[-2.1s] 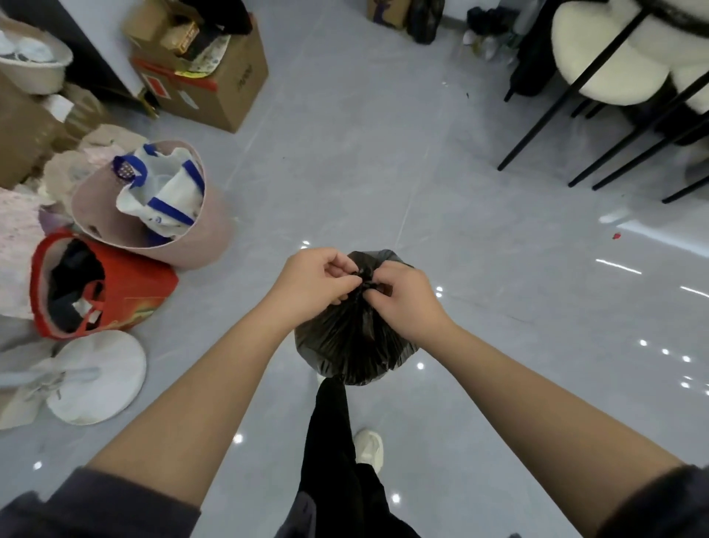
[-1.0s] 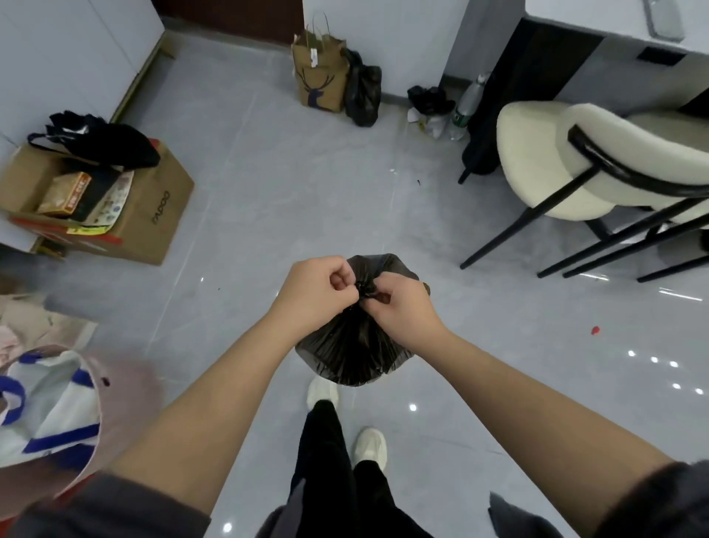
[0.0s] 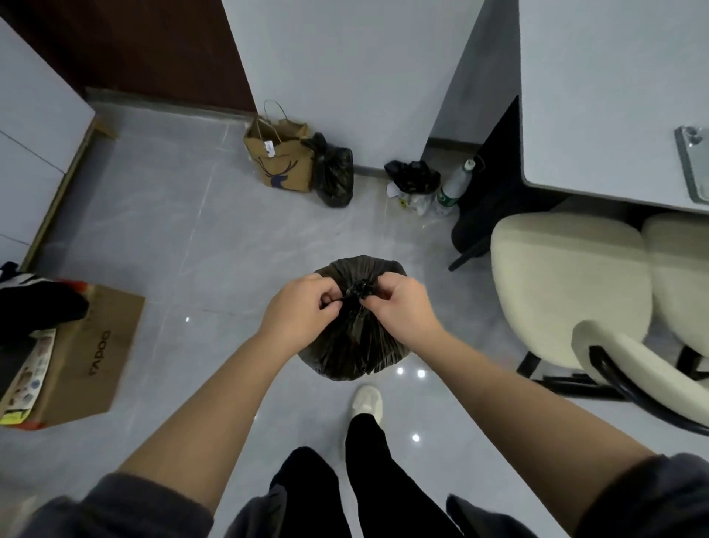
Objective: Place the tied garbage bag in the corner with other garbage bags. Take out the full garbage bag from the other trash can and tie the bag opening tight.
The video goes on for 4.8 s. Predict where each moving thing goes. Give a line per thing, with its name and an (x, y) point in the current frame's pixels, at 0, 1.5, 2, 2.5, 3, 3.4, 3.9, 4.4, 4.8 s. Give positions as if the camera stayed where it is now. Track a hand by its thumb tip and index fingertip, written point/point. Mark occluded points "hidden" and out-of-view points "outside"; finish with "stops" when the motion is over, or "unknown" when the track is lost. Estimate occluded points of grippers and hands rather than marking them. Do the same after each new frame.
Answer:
knotted black garbage bag: (354, 322) (380, 177) (374, 175) (373, 187) stops
left hand: (338, 303)/(340, 304) (374, 162)/(372, 165) (374, 167)/(371, 171) (373, 197)/(369, 186) (378, 195)/(366, 182) (369, 193)/(362, 181) (374, 174)/(371, 171) (386, 180)/(385, 174) (410, 197)/(410, 189)
right hand: (365, 297)/(373, 305) (391, 151)/(392, 154) (384, 154)/(381, 155) (384, 171)/(378, 168) (380, 189)/(389, 183) (385, 191)/(392, 183) (391, 180)/(399, 173) (410, 188)/(416, 176) (432, 202)/(435, 189)

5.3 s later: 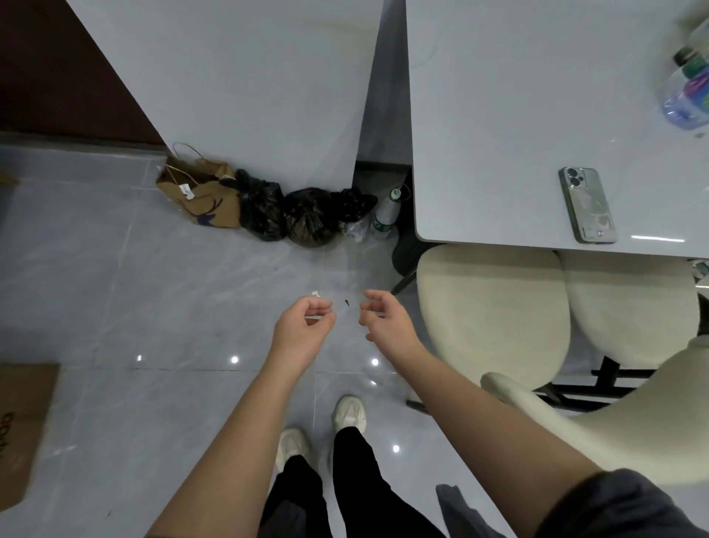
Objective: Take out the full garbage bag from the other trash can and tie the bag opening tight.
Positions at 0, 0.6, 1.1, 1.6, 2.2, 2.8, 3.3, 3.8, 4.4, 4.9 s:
left hand: (332, 313)/(331, 305) (329, 356)/(330, 348) (395, 386)/(396, 376) (444, 432)/(443, 420) (513, 521)/(514, 508) outside outside outside outside outside
right hand: (363, 313)/(363, 293) (358, 356)/(360, 337) (422, 387)/(418, 371) (465, 424)/(458, 408) (548, 505)/(536, 486) (635, 530)/(619, 512) outside/(692, 525) outside outside outside

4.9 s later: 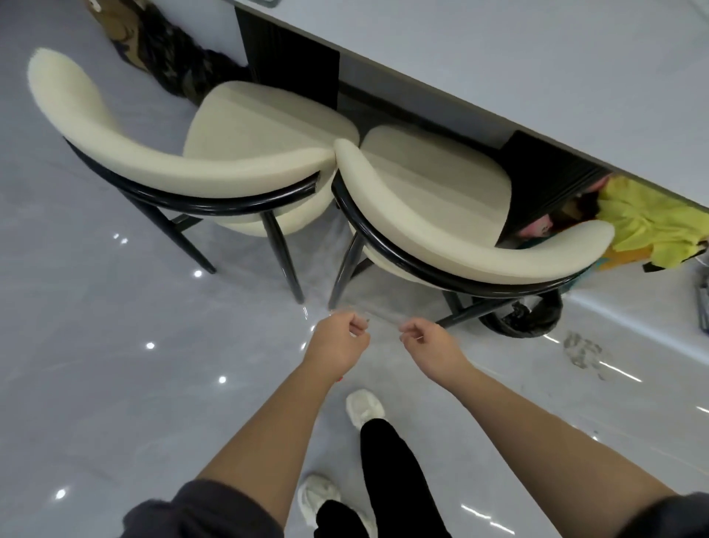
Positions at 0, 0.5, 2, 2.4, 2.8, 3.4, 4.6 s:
black garbage bag with paper waste: (524, 314) (524, 314) (530, 312) (522, 321) (510, 326) (507, 324) (534, 337)
beige plastic trash can: (521, 322) (521, 322) (530, 324) (525, 330) (513, 334) (509, 332) (529, 341)
left hand: (365, 332)/(367, 326) (431, 336)/(432, 331) (495, 320)/(498, 323) (487, 321)/(484, 325) (466, 325)/(467, 330) (469, 337)/(471, 339) (489, 349)/(501, 354)
right hand: (406, 333)/(399, 328) (454, 332)/(444, 333) (513, 323)/(509, 322) (522, 318)/(518, 318) (533, 301)/(533, 289) (530, 323)/(532, 326) (555, 319)/(563, 319)

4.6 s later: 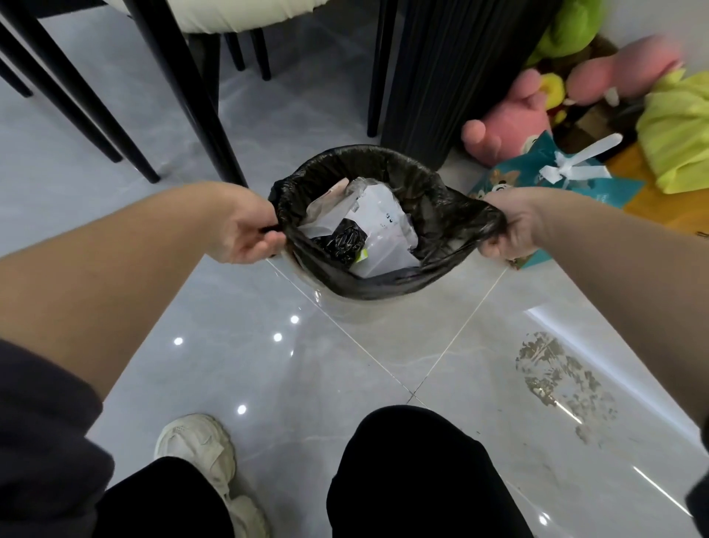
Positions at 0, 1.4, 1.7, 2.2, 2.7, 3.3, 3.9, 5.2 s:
black garbage bag with paper waste: (377, 224) (361, 237) (368, 232) (375, 231) (357, 224) (374, 227) (384, 226) (382, 165)
beige plastic trash can: (366, 272) (366, 272) (366, 272) (366, 272) (366, 272) (366, 272) (366, 272) (382, 230)
left hand: (278, 234)/(286, 241) (375, 133)/(385, 129) (325, 153)/(313, 140) (332, 221)/(360, 200) (309, 126)/(314, 137) (384, 214)/(374, 186) (391, 207)/(377, 180) (381, 61)/(366, 70)
right hand: (466, 230)/(474, 218) (353, 187)/(343, 178) (370, 163)/(362, 179) (376, 168)/(370, 181) (342, 218)/(378, 231) (373, 170)/(385, 173) (377, 148)/(367, 139) (462, 218)/(459, 224)

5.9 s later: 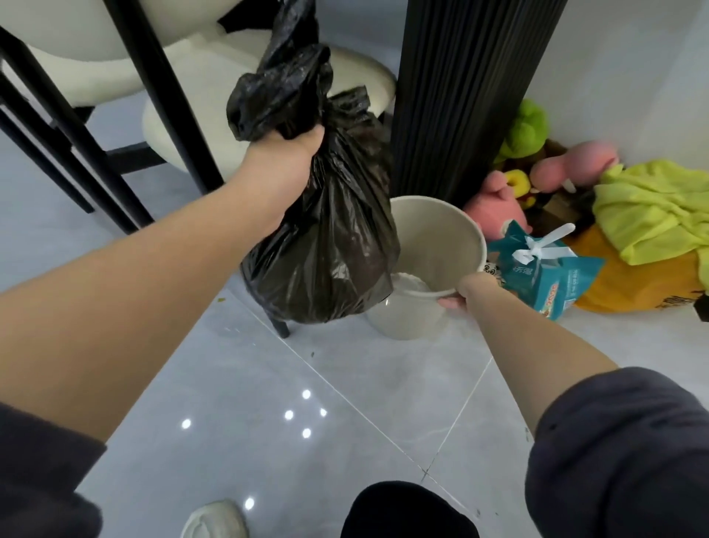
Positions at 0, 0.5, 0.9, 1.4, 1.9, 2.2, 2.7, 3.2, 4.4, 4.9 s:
black garbage bag with paper waste: (323, 222) (317, 334) (297, 382) (292, 380) (292, 372) (288, 373) (270, 384) (293, 385) (307, 428) (301, 402)
left hand: (321, 120)/(291, 126) (308, 282)/(304, 268) (309, 333)/(311, 326) (273, 321)/(278, 325) (294, 334)/(298, 331) (290, 328)/(290, 327) (284, 320)/(290, 325) (261, 335)/(271, 304) (272, 361)/(269, 367) (279, 383)/(285, 340)
right hand: (463, 290)/(453, 292) (406, 307)/(397, 314) (302, 369)/(306, 329) (294, 338)/(304, 329) (304, 333)/(290, 326) (296, 332)/(295, 299) (261, 340)/(276, 322) (291, 349)/(279, 342) (274, 379)/(275, 392) (284, 367)/(285, 383)

